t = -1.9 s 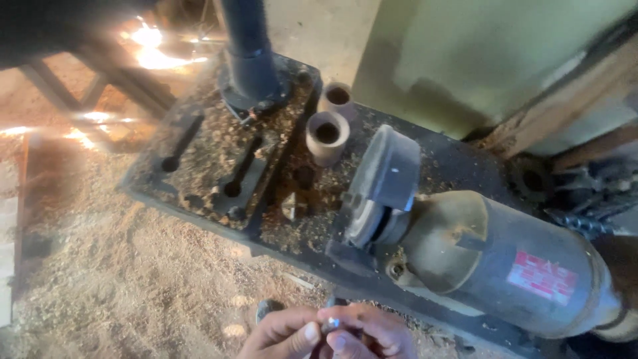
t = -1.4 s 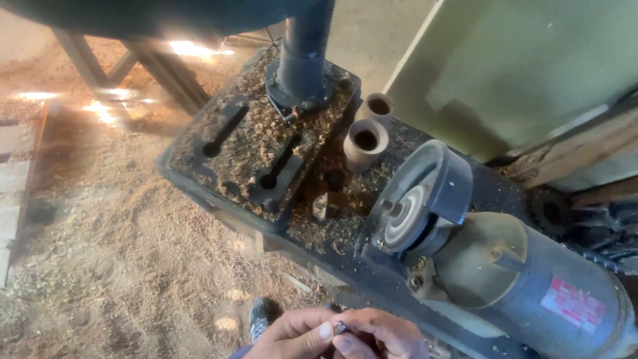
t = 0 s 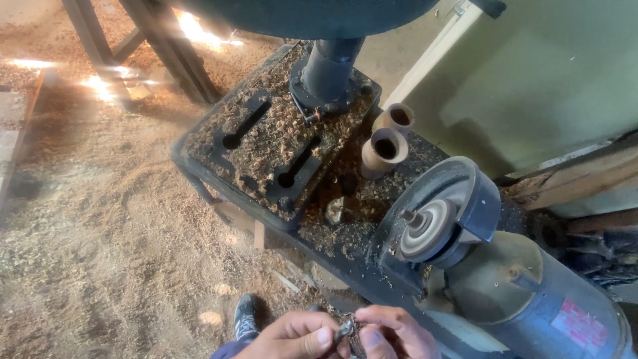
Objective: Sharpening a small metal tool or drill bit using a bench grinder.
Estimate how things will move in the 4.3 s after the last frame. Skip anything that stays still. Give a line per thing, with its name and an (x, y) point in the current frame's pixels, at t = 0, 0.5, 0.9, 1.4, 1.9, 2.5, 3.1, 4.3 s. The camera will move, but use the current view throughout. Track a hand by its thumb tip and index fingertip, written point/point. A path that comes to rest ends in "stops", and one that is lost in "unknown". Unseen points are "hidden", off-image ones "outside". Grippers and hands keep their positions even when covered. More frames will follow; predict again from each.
small metal drill bit: (345, 330) (341, 347) (337, 350) (337, 349) (355, 331) (379, 308) (384, 289) (399, 268)
left hand: (333, 335)/(348, 349) (327, 346)/outside (323, 347)/outside (324, 349)/outside (343, 337)/(347, 350) (377, 322)/(378, 313) (383, 307)/(383, 294) (384, 281)/(385, 267)
right hand: (363, 329)/(355, 320) (354, 342)/(353, 337) (350, 343)/(348, 342) (361, 354)/(355, 339) (349, 341)/(336, 328) (376, 315)/(369, 300) (387, 307)/(380, 293) (410, 303)/(401, 268)

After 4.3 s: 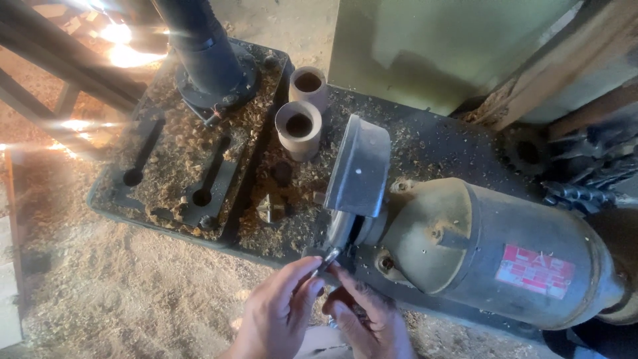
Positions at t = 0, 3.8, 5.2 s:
small metal drill bit: (325, 263) (280, 324) (332, 267)
left hand: (313, 283)/(316, 265) (271, 337)/(277, 333) (325, 294)/(327, 266)
right hand: (332, 305)/(326, 264) outside (343, 315)/(341, 269)

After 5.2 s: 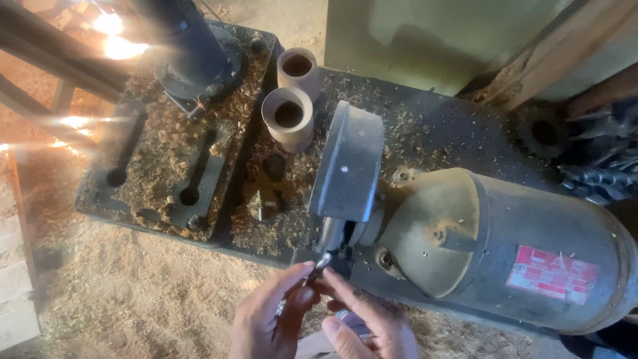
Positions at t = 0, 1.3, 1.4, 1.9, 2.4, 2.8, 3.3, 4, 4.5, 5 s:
small metal drill bit: (317, 269) (318, 264) (318, 264) (317, 265) (319, 263) (318, 264) (317, 264) (319, 269) (314, 296) (315, 306)
left hand: (310, 298)/(311, 268) (308, 293)/(309, 264) (307, 293)/(308, 264) (306, 292)/(310, 261) (301, 291)/(307, 266) (302, 291)/(309, 266) (306, 294)/(307, 267) (305, 297)/(311, 274) (296, 316)/(320, 311) (303, 329)/(316, 308)
right hand: (327, 322)/(327, 270) (324, 311)/(325, 258) (325, 310)/(326, 258) (325, 314)/(328, 263) (325, 315)/(326, 264) (325, 316)/(328, 265) (325, 314)/(325, 263) (327, 323)/(328, 270) (327, 317)/(314, 293) (318, 315)/(310, 291)

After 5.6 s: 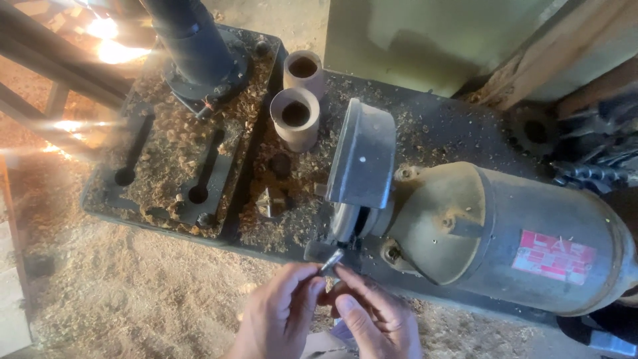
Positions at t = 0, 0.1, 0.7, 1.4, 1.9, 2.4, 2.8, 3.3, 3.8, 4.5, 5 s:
left hand: (317, 285)/(325, 281) (318, 284)/(323, 280) (313, 284)/(316, 271) (318, 282)/(318, 262) stops

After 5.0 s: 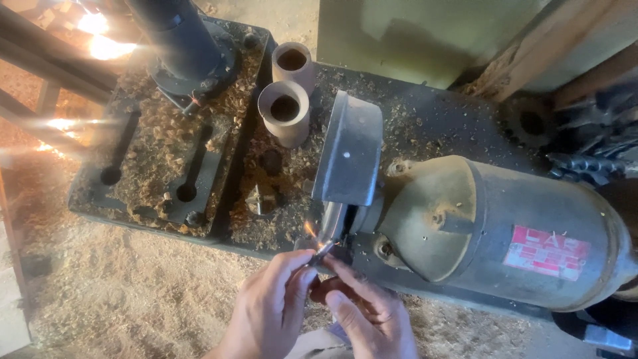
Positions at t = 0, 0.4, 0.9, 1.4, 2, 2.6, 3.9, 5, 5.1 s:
small metal drill bit: (320, 254) (320, 254) (320, 254) (321, 263) (292, 324) outside outside outside outside
left hand: (306, 275)/(310, 260) (306, 275)/(309, 260) (306, 275)/(311, 261) (302, 285)/(312, 270) (287, 334)/(287, 316) outside outside outside outside
right hand: (329, 298)/(327, 260) (329, 294)/(321, 258) (329, 296)/(322, 259) (333, 302)/(326, 269) (305, 347)/(298, 318) outside outside outside outside

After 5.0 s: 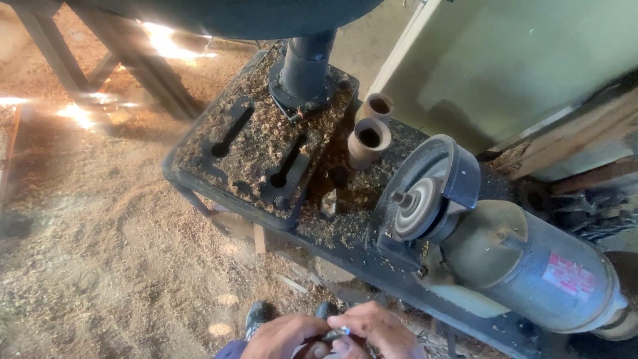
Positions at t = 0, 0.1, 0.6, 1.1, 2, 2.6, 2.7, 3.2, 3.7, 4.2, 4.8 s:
small metal drill bit: (335, 334) (335, 334) (336, 338) (338, 330) (341, 326) (343, 322) (349, 316) (388, 277) (404, 258) (408, 249) (406, 247)
left hand: (328, 345)/(330, 330) (328, 344)/(331, 331) (331, 349)/(335, 335) (332, 343)/(337, 331) (332, 340)/(340, 329) (335, 335)/(343, 321) (348, 349)/(347, 314) (382, 292)/(382, 284) (404, 272)/(402, 277) (403, 263)/(399, 271) (403, 261)/(400, 263)
right hand: (339, 340)/(327, 321) (340, 340)/(327, 321) (336, 339)/(327, 327) (344, 331)/(330, 318) (342, 331)/(335, 315) (341, 326)/(341, 330) (344, 321)/(342, 332) (388, 283)/(373, 308) (404, 270)/(386, 277) (410, 283)/(400, 260) (406, 284)/(399, 256)

